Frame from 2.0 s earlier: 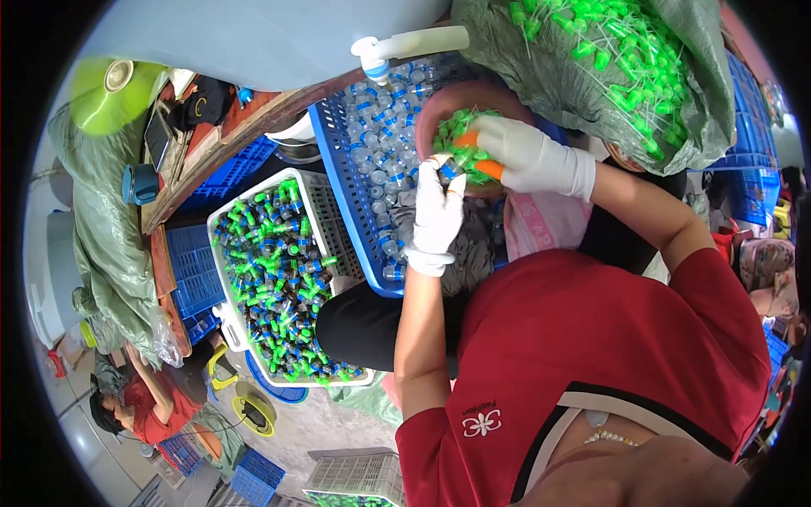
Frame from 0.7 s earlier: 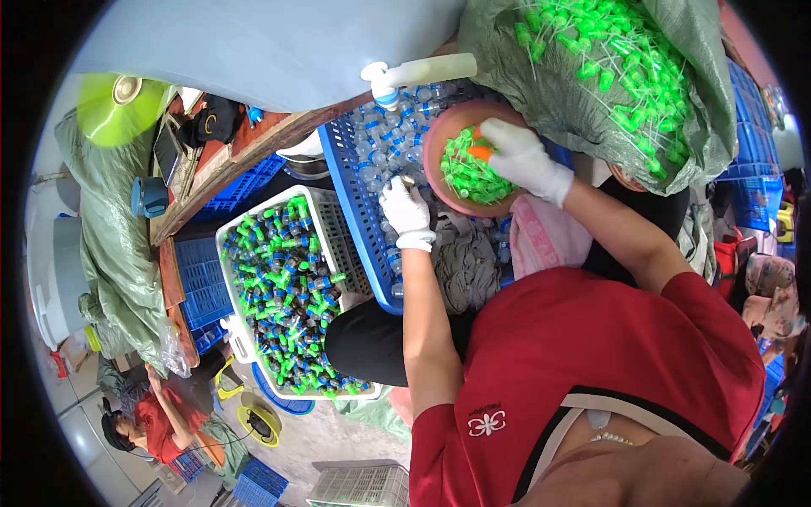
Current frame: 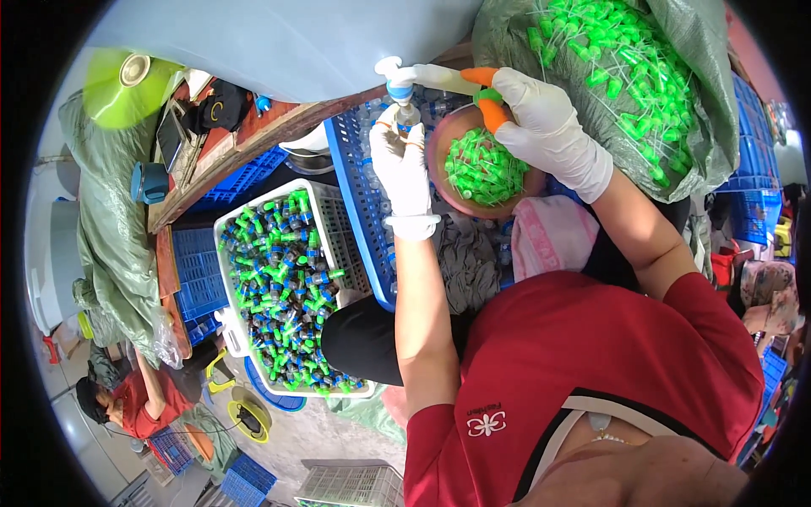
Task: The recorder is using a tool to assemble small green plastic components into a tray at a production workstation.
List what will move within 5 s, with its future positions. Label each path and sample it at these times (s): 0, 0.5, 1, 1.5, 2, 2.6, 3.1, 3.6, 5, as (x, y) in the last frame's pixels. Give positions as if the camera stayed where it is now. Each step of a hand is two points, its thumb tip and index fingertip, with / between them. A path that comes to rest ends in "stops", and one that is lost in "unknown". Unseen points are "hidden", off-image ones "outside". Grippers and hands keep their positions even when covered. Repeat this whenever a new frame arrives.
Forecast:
small blue-banded bottle: (407, 119) (407, 119) (427, 138) (473, 168) (468, 196) (495, 214) (477, 219) hidden hidden
green cap with stem: (487, 98) (484, 97) (487, 114) (488, 152) (491, 183) (513, 208) (494, 209) hidden hidden
green cap with stem: hidden hidden hidden hidden hidden hidden hidden (468, 153) (480, 93)
left hand: (422, 127)/(399, 105) (421, 129)/(400, 106) (439, 149)/(420, 125) (475, 169)/(463, 149) (478, 198)/(472, 180) (498, 220)/(495, 200) (486, 230)/(482, 210) (362, 216)/(351, 202) (423, 128)/(400, 105)
right hand: (491, 108)/(472, 80) (489, 106)/(471, 82) (490, 125)/(475, 93) (486, 152)/(479, 139) (499, 181)/(495, 166) (512, 216)/(507, 204) (495, 227)/(488, 208) (472, 172)/(467, 159) (486, 106)/(469, 80)

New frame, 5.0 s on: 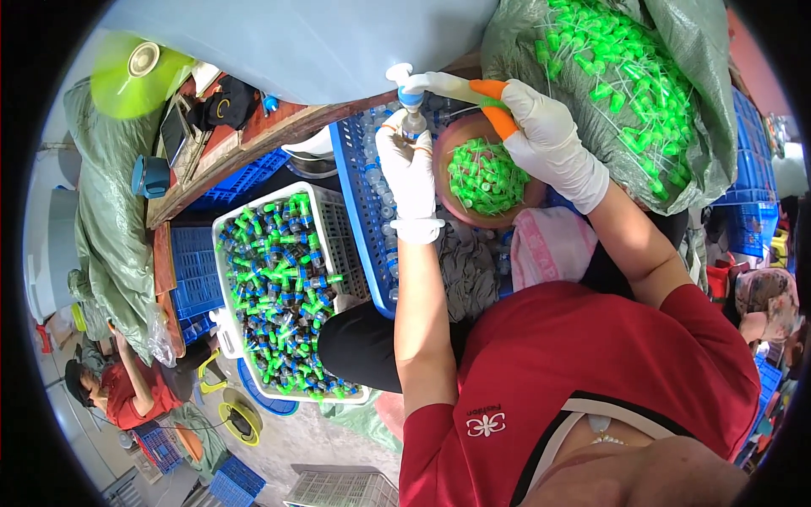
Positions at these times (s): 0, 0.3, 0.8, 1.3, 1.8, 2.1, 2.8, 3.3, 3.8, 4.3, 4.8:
white tap lever: (451, 86) (451, 86) (460, 75) stops
small blue-banded bottle: (414, 124) (414, 125) (416, 136) (459, 177) (466, 181) (462, 195) hidden hidden hidden hidden hidden
green cap with stem: (489, 103) (489, 103) (506, 109) (476, 153) (487, 166) (482, 183) hidden hidden hidden hidden hidden
left hand: (429, 135)/(408, 112) (429, 135)/(408, 112) (427, 146)/(408, 123) (473, 181)/(465, 160) (470, 189)/(461, 166) (472, 204)/(464, 181) (267, 292)/(254, 281) (336, 273)/(329, 252) (267, 273)/(256, 266) (268, 296)/(253, 294) (267, 305)/(246, 297)
right hand: (493, 116)/(479, 89) (495, 116)/(481, 93) (501, 122)/(493, 90) (477, 164)/(473, 149) (492, 175)/(481, 168) (490, 191)/(476, 168) (535, 203)/(536, 183) (553, 196)/(551, 175) (560, 195)/(557, 176) (558, 194)/(558, 179) (545, 198)/(546, 180)

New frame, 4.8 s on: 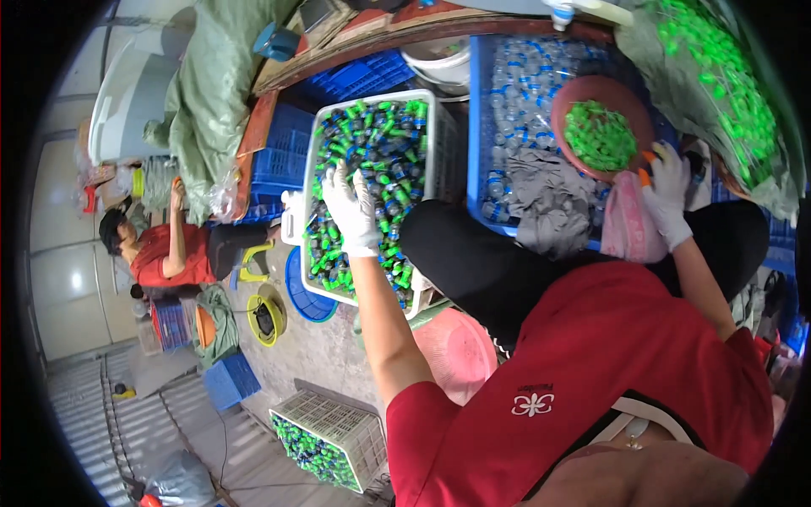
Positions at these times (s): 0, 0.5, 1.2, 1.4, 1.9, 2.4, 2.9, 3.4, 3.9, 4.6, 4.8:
small blue-banded bottle: hidden hidden hidden hidden (537, 67) (554, 52) (551, 51) (551, 51) (576, 96) (611, 140) (607, 146)
green cap with stem: hidden hidden hidden (591, 126) (618, 88) (627, 48) (619, 49) (621, 48) (612, 83) (618, 131) (619, 142)
left hand: (357, 179)/(338, 165) (562, 198)/(558, 196) (540, 145)/(543, 133) (531, 153)/(528, 138) (542, 62)/(543, 68) (565, 56)/(548, 42) (561, 58)/(545, 42) (561, 62)/(545, 43) (583, 106)/(571, 83) (609, 142)/(608, 118) (607, 152)/(606, 128)
right hand: (646, 171)/(650, 154) (584, 142)/(576, 128) (584, 138)/(584, 125) (587, 135)/(588, 121) (618, 96)/(618, 85) (623, 54)/(618, 31) (624, 62)/(616, 40) (621, 56)/(610, 27) (613, 88)/(613, 70) (615, 122)/(609, 126) (617, 139)/(610, 135)

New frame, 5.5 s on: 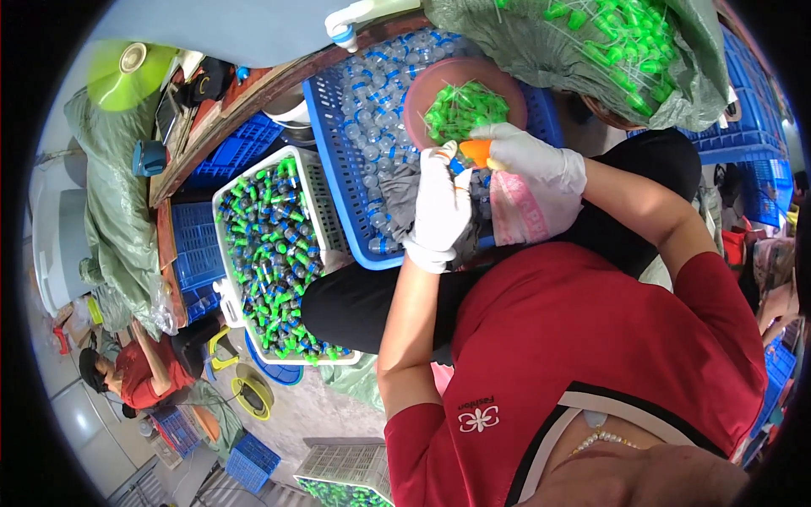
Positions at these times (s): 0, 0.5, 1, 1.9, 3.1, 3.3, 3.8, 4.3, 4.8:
gray cloth: (416, 203) (416, 203) (448, 218) (335, 214) (441, 182) (422, 148) (311, 111) (490, 245) (484, 241)
left hand: (469, 171)/(460, 147) (362, 210)/(337, 193) (407, 206)/(402, 211) (186, 255)/(182, 225) (404, 162)/(393, 160) (336, 131)/(330, 128) (148, 171)/(160, 134) (399, 275)/(388, 259) (435, 240)/(408, 224)
right hand: (471, 151)/(456, 140) (483, 152)/(466, 134) (491, 144)/(478, 126) (487, 139)/(472, 121) (487, 144)/(477, 137) (486, 145)/(472, 131) (481, 151)/(470, 123) (484, 146)/(472, 127) (483, 157)/(470, 133)

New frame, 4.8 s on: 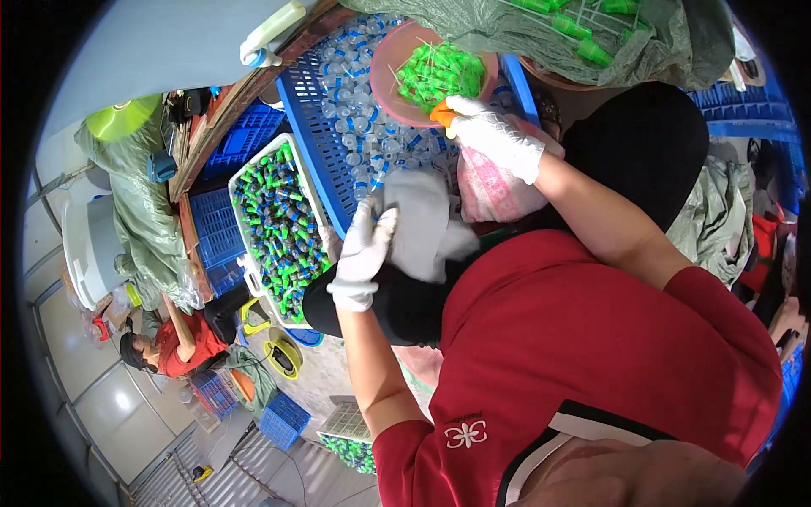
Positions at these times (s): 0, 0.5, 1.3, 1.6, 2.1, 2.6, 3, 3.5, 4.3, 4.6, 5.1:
white tap lever: (274, 27) (274, 27) (274, 27) (274, 27) (274, 27) (292, 31) (294, 32) (290, 25) stops
gray cloth: (422, 226) (418, 195) (328, 197) stops
small blue-banded bottle: hidden hidden hidden hidden (321, 72) (320, 66) (321, 66) (325, 68) (393, 97) (400, 118) (389, 157)
green cap with stem: hidden hidden hidden (425, 85) (364, 44) (340, 23) (342, 22) (344, 19) (401, 78) (413, 100) (404, 141)
left hand: (397, 219)/(379, 202) (435, 214)/(431, 200) (408, 149)/(398, 140) (378, 105)/(365, 99) (327, 82)/(315, 67) (326, 69)/(315, 54) (328, 70)/(316, 55) (334, 74)/(321, 60) (404, 100)/(386, 83) (406, 126)/(396, 105) (395, 160)/(382, 145)
right hand: (449, 129)/(439, 104) (460, 123)/(453, 100) (448, 87)/(441, 77) (436, 86)/(424, 76) (371, 45)/(345, 36) (346, 30)/(325, 16) (343, 31)/(325, 19) (344, 37)/(319, 20) (396, 87)/(394, 83) (417, 97)/(413, 88) (414, 145)/(413, 137)

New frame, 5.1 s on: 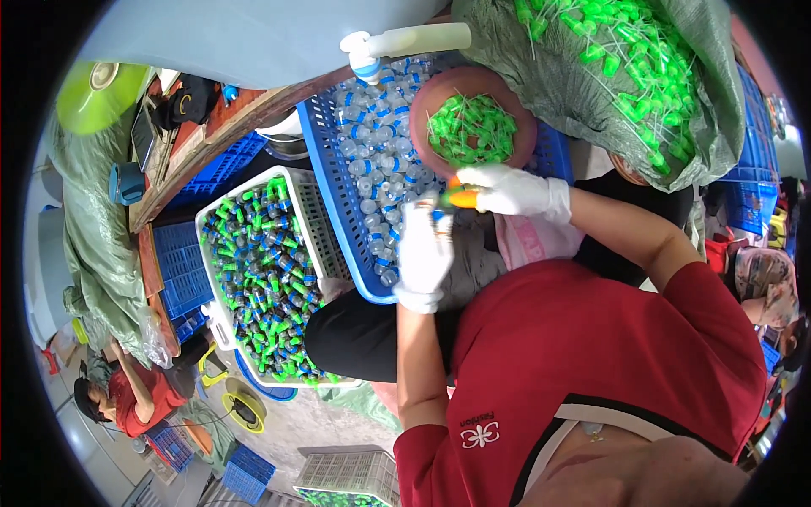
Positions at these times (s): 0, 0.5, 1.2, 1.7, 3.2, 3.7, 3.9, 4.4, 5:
small blue-banded bottle: hidden hidden (389, 97) (389, 95) (454, 146) (478, 193) (441, 205) hidden hidden
green cap with stem: hidden hidden (482, 66) (478, 63) (473, 130) (491, 181) (460, 193) hidden hidden
left hand: (443, 216)/(430, 199) (400, 193)/(393, 180) (407, 103)/(385, 79) (407, 105)/(380, 79) (461, 151)/(447, 124) (482, 200)/(473, 176) (454, 212)/(441, 187) (335, 242)/(316, 231) (394, 165)/(383, 151)
right hand: (465, 203)/(457, 192) (458, 142)/(458, 135) (470, 84)/(464, 45) (474, 73)/(456, 44) (474, 138)/(462, 129) (481, 175)/(477, 164) (462, 196)/(454, 186) (450, 142)/(441, 131) (490, 123)/(481, 106)

